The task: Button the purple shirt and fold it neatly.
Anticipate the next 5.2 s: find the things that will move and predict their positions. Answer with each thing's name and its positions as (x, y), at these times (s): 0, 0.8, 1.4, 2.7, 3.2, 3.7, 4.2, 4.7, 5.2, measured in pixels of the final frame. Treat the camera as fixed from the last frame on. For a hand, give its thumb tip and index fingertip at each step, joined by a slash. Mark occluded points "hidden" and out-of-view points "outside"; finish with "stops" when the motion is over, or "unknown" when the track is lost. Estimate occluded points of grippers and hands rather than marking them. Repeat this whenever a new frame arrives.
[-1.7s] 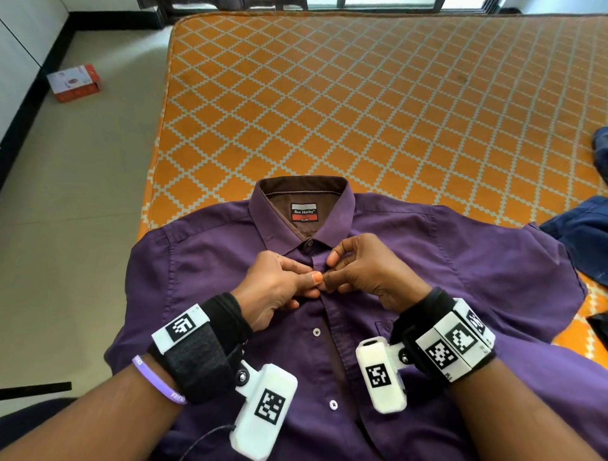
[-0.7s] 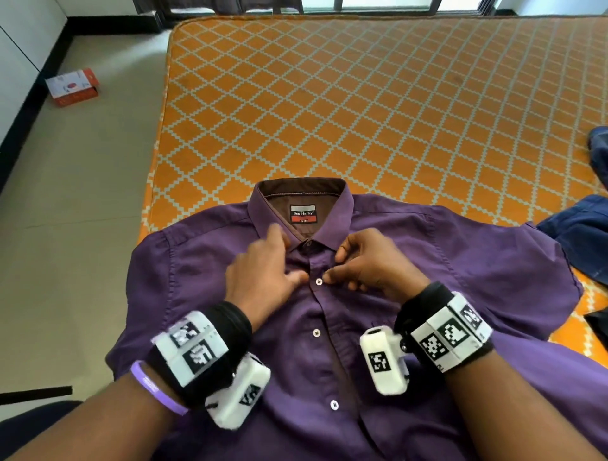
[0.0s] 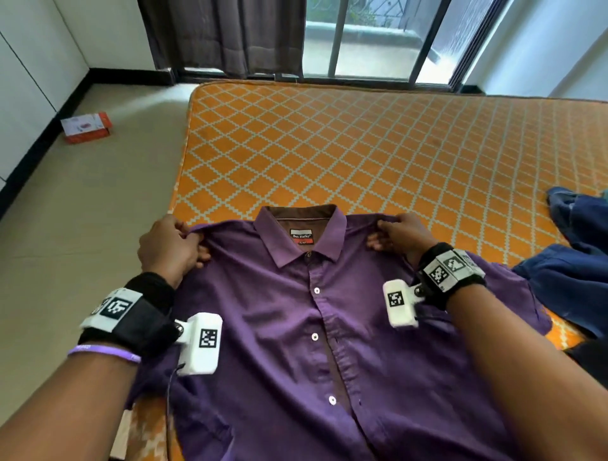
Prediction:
purple short-sleeved shirt: (328, 352) (325, 329) (328, 331) (327, 334) (328, 333) (329, 334) (329, 334) (329, 327) (323, 307)
left hand: (199, 234)/(190, 234) (310, 291)/(307, 287) (317, 292)/(317, 299) (315, 287)/(318, 292) (317, 276)/(318, 288) (315, 290)/(307, 280) (277, 272)/(247, 247) (187, 265)/(173, 281) (214, 217)/(198, 213)
right hand: (380, 226)/(376, 229) (314, 297)/(332, 296) (335, 288)/(336, 292) (327, 290)/(324, 290) (317, 291)/(322, 291) (326, 290)/(325, 295) (349, 270)/(358, 275) (388, 246)/(399, 252) (363, 209)/(377, 192)

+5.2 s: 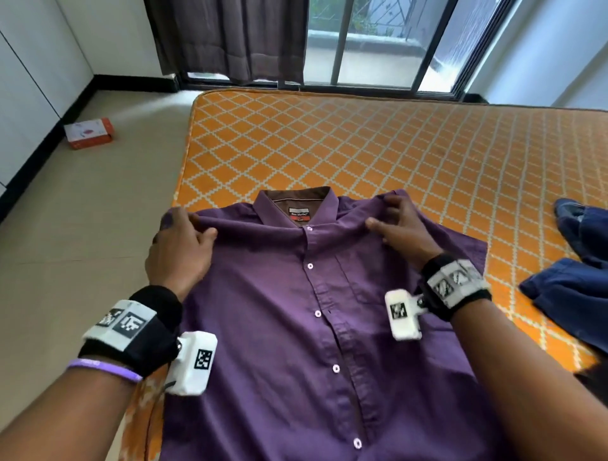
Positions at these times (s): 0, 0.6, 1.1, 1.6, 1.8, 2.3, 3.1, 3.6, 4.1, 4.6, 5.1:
purple short-sleeved shirt: (325, 323) (328, 337) (329, 339) (331, 337) (331, 338) (331, 340) (332, 341) (328, 334) (318, 321) (322, 322) (323, 323)
left hand: (213, 229)/(198, 224) (314, 312)/(313, 317) (316, 313)/(315, 321) (325, 305)/(320, 318) (324, 303)/(321, 317) (322, 297)/(323, 315) (320, 309)/(301, 299) (190, 302)/(161, 316) (153, 230)/(127, 223) (308, 306)/(309, 309) (315, 304)/(312, 310)
right hand: (367, 220)/(382, 203) (323, 317)/(337, 313) (335, 311)/(335, 311) (332, 311)/(334, 309) (332, 310)/(333, 309) (327, 311)/(332, 313) (332, 310)/(335, 317) (400, 269)/(417, 270) (384, 218)/(396, 209) (329, 305)/(330, 304) (323, 305)/(328, 299)

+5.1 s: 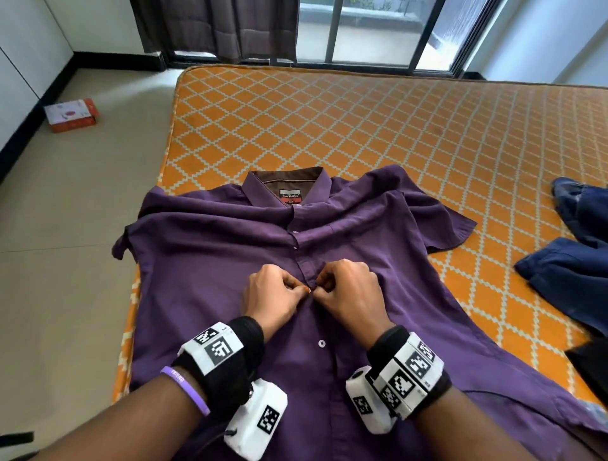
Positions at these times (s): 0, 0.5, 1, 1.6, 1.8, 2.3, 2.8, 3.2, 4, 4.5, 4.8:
purple short-sleeved shirt: (315, 306) (314, 309) (317, 308) (316, 309) (317, 310) (316, 311) (315, 310) (306, 308) (306, 294) (308, 294) (314, 292)
left hand: (307, 287)/(304, 294) (311, 290)/(304, 294) (311, 282)/(311, 286) (303, 281)/(308, 286) (314, 275)/(312, 285) (310, 284)/(298, 272) (251, 256)/(219, 238) (166, 273)/(145, 282) (264, 259)/(253, 262) (310, 294)/(304, 296) (313, 295)/(303, 300)
right hand: (315, 288)/(320, 282) (323, 286)/(320, 287) (321, 283)/(316, 283) (312, 289)/(315, 286) (310, 290)/(313, 285) (314, 284)/(316, 292) (364, 252)/(370, 257) (403, 248)/(406, 261) (330, 289)/(334, 289) (330, 284)/(329, 280) (324, 298)/(332, 289)

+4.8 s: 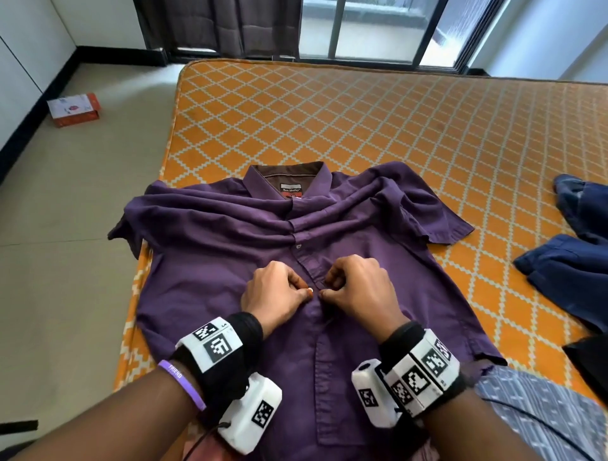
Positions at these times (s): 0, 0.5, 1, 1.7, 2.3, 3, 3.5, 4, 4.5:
purple short-sleeved shirt: (313, 285) (313, 286) (312, 288) (313, 289) (311, 289) (310, 288) (304, 287) (300, 275) (298, 273)
left hand: (312, 289)/(302, 293) (312, 287)/(309, 301) (311, 279)/(307, 297) (307, 280)/(309, 288) (308, 278)/(310, 290) (305, 284)/(276, 252) (188, 270)/(163, 279) (199, 211)/(167, 201) (276, 361)/(258, 373)
right hand: (323, 291)/(331, 282) (321, 291)/(321, 287) (324, 283)/(319, 284) (310, 291)/(315, 286) (314, 287)/(313, 286) (324, 282)/(325, 288) (385, 244)/(401, 242) (356, 231)/(390, 205) (279, 282)/(309, 282)

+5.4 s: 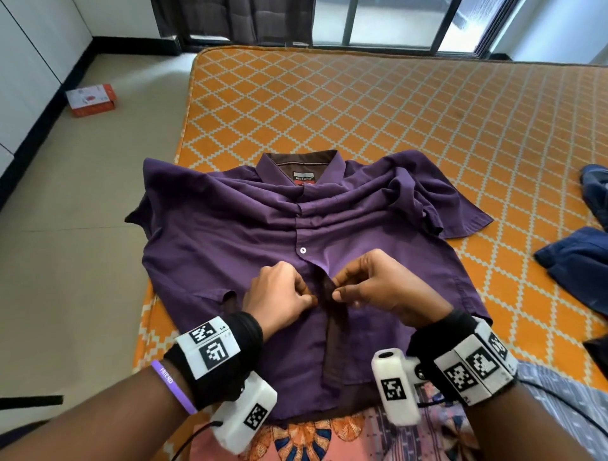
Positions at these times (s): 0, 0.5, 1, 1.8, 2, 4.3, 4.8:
purple short-sleeved shirt: (312, 266) (311, 267) (310, 266) (310, 265) (310, 266) (322, 309) (322, 309)
left hand: (316, 301)/(306, 302) (319, 285)/(318, 297) (317, 282)/(318, 299) (318, 271)/(320, 287) (322, 284)/(314, 282) outside (308, 322)/(262, 285)
right hand: (333, 299)/(332, 296) (324, 298)/(328, 289) (325, 287)/(327, 293) (322, 293)/(325, 297) (325, 292)/(327, 296) unknown

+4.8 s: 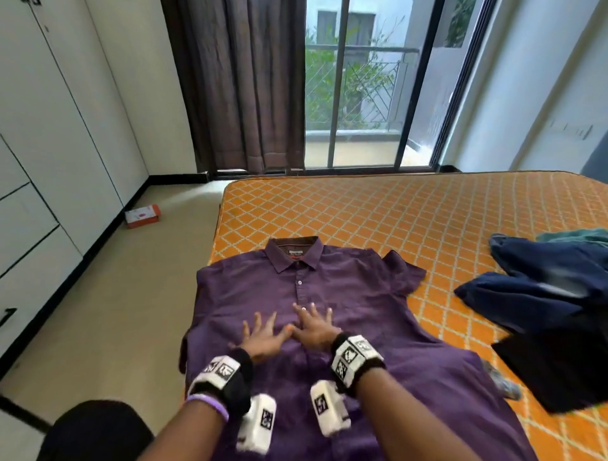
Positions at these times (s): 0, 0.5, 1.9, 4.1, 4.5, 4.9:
purple short-sleeved shirt: (313, 354) (313, 354) (309, 326) (295, 278) (304, 302) (306, 295)
left hand: (295, 320)/(269, 315) (267, 318)/(246, 296) (231, 256)/(223, 261) (201, 250)/(201, 258) (203, 314)/(204, 319) (222, 356)/(207, 353)
right hand: (282, 329)/(296, 309) (301, 308)/(303, 294) (359, 253)/(365, 253) (255, 315)/(245, 314) (413, 302)/(422, 309) (400, 316)/(415, 320)

